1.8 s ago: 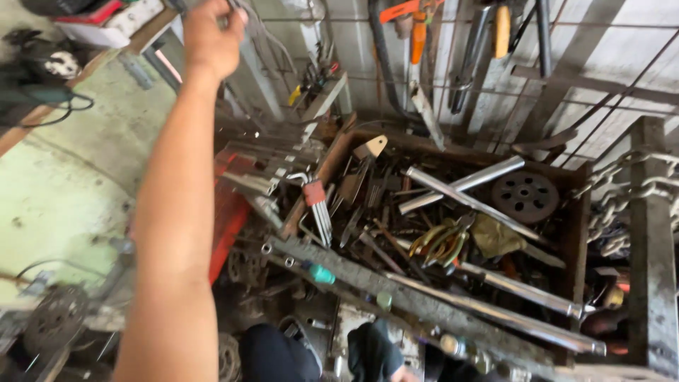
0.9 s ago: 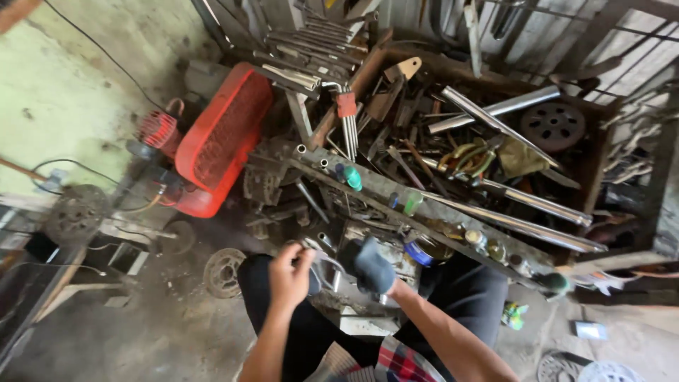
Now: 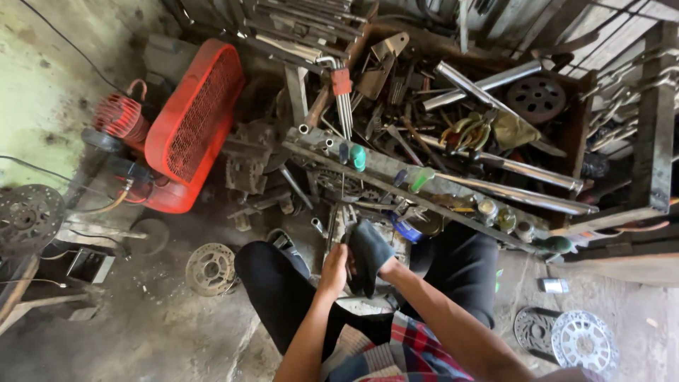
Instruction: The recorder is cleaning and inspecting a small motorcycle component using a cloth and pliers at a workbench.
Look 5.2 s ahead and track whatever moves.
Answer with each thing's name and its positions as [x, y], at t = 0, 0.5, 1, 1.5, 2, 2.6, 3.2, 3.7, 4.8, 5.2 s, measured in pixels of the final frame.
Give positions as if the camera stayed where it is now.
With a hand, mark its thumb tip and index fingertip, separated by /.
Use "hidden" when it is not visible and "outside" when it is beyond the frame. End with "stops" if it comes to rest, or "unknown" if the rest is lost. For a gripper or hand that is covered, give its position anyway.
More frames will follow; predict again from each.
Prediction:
metal pliers: [345, 225] [332, 231] [335, 233] [330, 235] [324, 233] [336, 249] [344, 245] [360, 258] [346, 253] [345, 240]
dark blue-grey cloth: [366, 255] [364, 255] [358, 254] [352, 250] [361, 266] [370, 273] [392, 254] [378, 258] [371, 257] [373, 262]
left hand: [341, 246]/[349, 254] [331, 244]/[338, 257] [325, 247]/[335, 256] [324, 253]/[332, 263] [318, 249]/[328, 252] [343, 255]/[346, 257] [337, 256]/[343, 256] [354, 269]/[359, 274] [341, 253]/[346, 263] [337, 246]/[339, 257]
right hand: [361, 231]/[351, 240] [355, 240]/[349, 238] [344, 248]/[344, 238] [340, 251]/[339, 244] [351, 249]/[341, 254] [360, 279]/[356, 273] [393, 240]/[384, 243] [373, 253]/[369, 248] [362, 243]/[356, 248] [365, 245]/[361, 253]

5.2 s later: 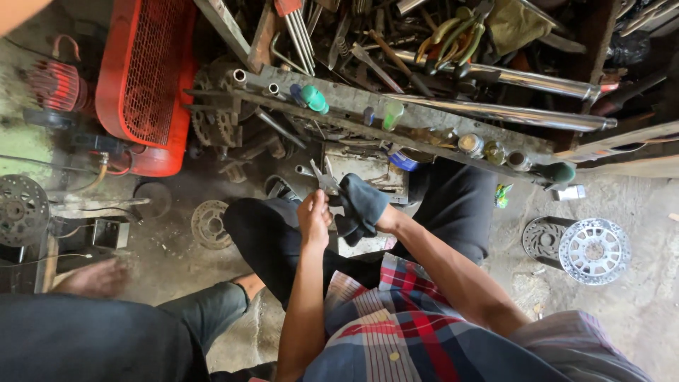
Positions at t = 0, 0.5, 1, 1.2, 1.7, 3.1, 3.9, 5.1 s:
metal pliers: [328, 184] [328, 175] [325, 169] [328, 166] [346, 195] [351, 214] [355, 208] [348, 201]
dark blue-grey cloth: [360, 206] [366, 192] [368, 201] [367, 210] [364, 183] [367, 192] [374, 186] [365, 179]
left hand: [319, 191]/[324, 202] [326, 191]/[332, 199] [329, 184]/[335, 186] [326, 180]/[332, 181] [348, 195]/[348, 198] [343, 206]/[358, 222] [344, 203]/[359, 222] [358, 209]/[336, 198]
right hand: [348, 189]/[345, 197] [351, 203]/[350, 192] [347, 211]/[347, 187] [353, 218]/[346, 200] [357, 200]/[353, 188] [349, 201]/[356, 192] [364, 187]/[365, 174] [363, 187]/[360, 183]

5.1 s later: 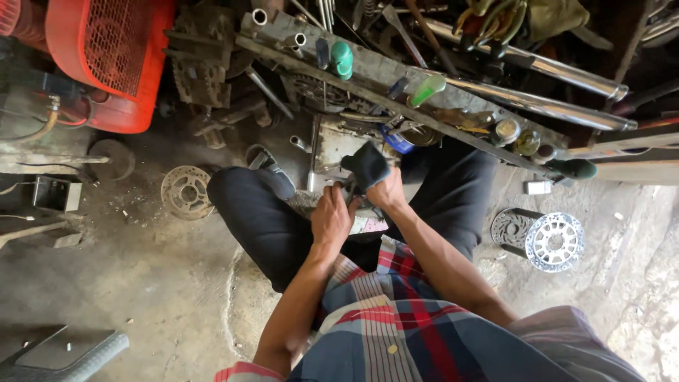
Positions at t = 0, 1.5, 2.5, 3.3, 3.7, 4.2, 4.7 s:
dark blue-grey cloth: [367, 167] [383, 172] [375, 172] [378, 182] [375, 173] [351, 172] [358, 167]
left hand: [360, 198]/[337, 184] [348, 197]/[347, 195] [354, 205]/[361, 199] [346, 200]/[351, 207] [336, 192]/[345, 198] stops
right hand: [364, 175]/[362, 170] [387, 151]/[378, 149] [365, 172]/[363, 156] [369, 190]/[360, 172] [374, 182]/[369, 173] [347, 180]/[348, 164] [353, 174]/[352, 165]

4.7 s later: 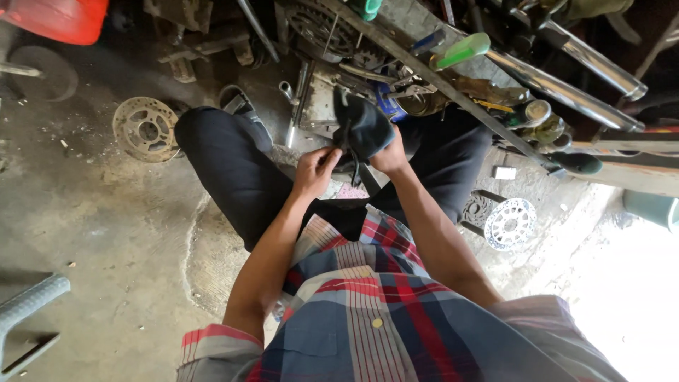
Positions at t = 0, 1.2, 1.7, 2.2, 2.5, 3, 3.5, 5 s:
metal pliers: [346, 143] [357, 152] [355, 145] [346, 149] [341, 152] [353, 158] [354, 142] [338, 143]
dark blue-grey cloth: [363, 126] [351, 129] [379, 126] [353, 129] [359, 132] [367, 129] [395, 130] [355, 126]
left hand: [339, 153]/[340, 155] [340, 155]/[338, 174] [350, 165]/[357, 162] [340, 159]/[340, 142] [343, 155]/[336, 137] [347, 152]/[345, 151] [345, 155]/[343, 157] [337, 148]/[334, 143]
right hand: [357, 133]/[357, 123] [358, 128]/[351, 121] [382, 107]/[363, 94] [353, 137]/[356, 130] [356, 139]/[353, 129] [377, 123]/[369, 118] [405, 122]/[389, 119] [356, 130]/[351, 128]

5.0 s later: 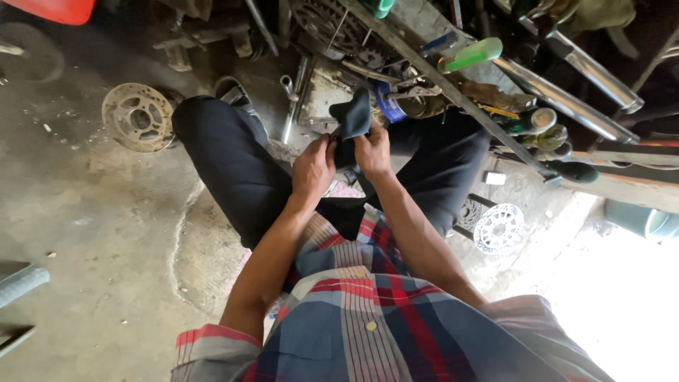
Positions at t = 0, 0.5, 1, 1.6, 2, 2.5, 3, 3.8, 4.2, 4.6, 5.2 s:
metal pliers: [334, 138] [339, 140] [348, 136] [338, 137] [334, 121] [326, 119] [326, 130] [334, 118] [337, 122] [334, 130] [339, 126]
dark blue-grey cloth: [352, 122] [360, 119] [365, 119] [357, 111] [370, 109] [337, 134] [337, 125] [352, 123] [347, 129] [347, 132] [353, 135]
left hand: [334, 143]/[330, 138] [333, 138]/[332, 138] [341, 145]/[339, 142] [334, 140]/[333, 136] [327, 135]/[326, 135] [322, 132]/[321, 128] [326, 135]/[324, 128] [342, 157]/[329, 130] [341, 164]/[330, 138] [336, 165]/[337, 142] [326, 153]/[332, 156]
right hand: [353, 126]/[348, 124] [363, 122]/[359, 118] [377, 110]/[373, 119] [360, 118]/[361, 109] [380, 108]/[381, 103] [344, 131]/[338, 133] [350, 126]/[340, 121] [351, 125]/[344, 118] [352, 124]/[333, 127] [348, 130]/[337, 129] [355, 125]/[339, 133]

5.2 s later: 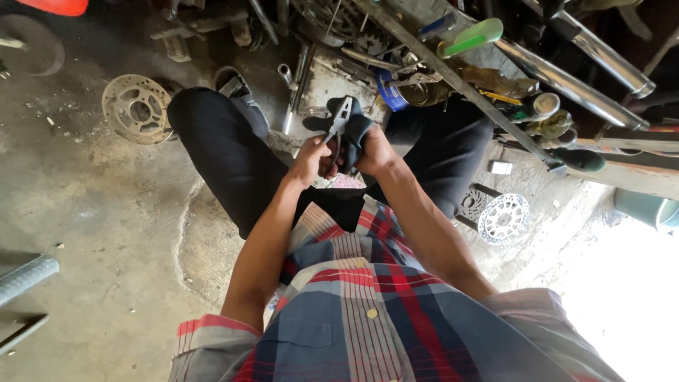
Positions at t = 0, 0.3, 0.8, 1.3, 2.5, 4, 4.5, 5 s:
metal pliers: [341, 121] [334, 116] [343, 149] [352, 139] [327, 141] [336, 128] [322, 126] [318, 144]
dark blue-grey cloth: [354, 129] [360, 117] [349, 126] [347, 121] [334, 114] [347, 121] [337, 126] [327, 127]
left hand: [327, 149]/[334, 151] [321, 140]/[336, 146] [314, 132]/[345, 166] [323, 137]/[350, 173] [327, 164]/[338, 162] [337, 148]/[329, 154] [322, 140]/[310, 143] [326, 148]/[308, 136]
right hand: [357, 120]/[340, 128] [364, 110]/[344, 116] [358, 119]/[348, 121] [362, 115]/[340, 118] [334, 125]/[329, 127] [344, 126]/[330, 122] [333, 125]/[329, 119] [330, 134]/[321, 138]

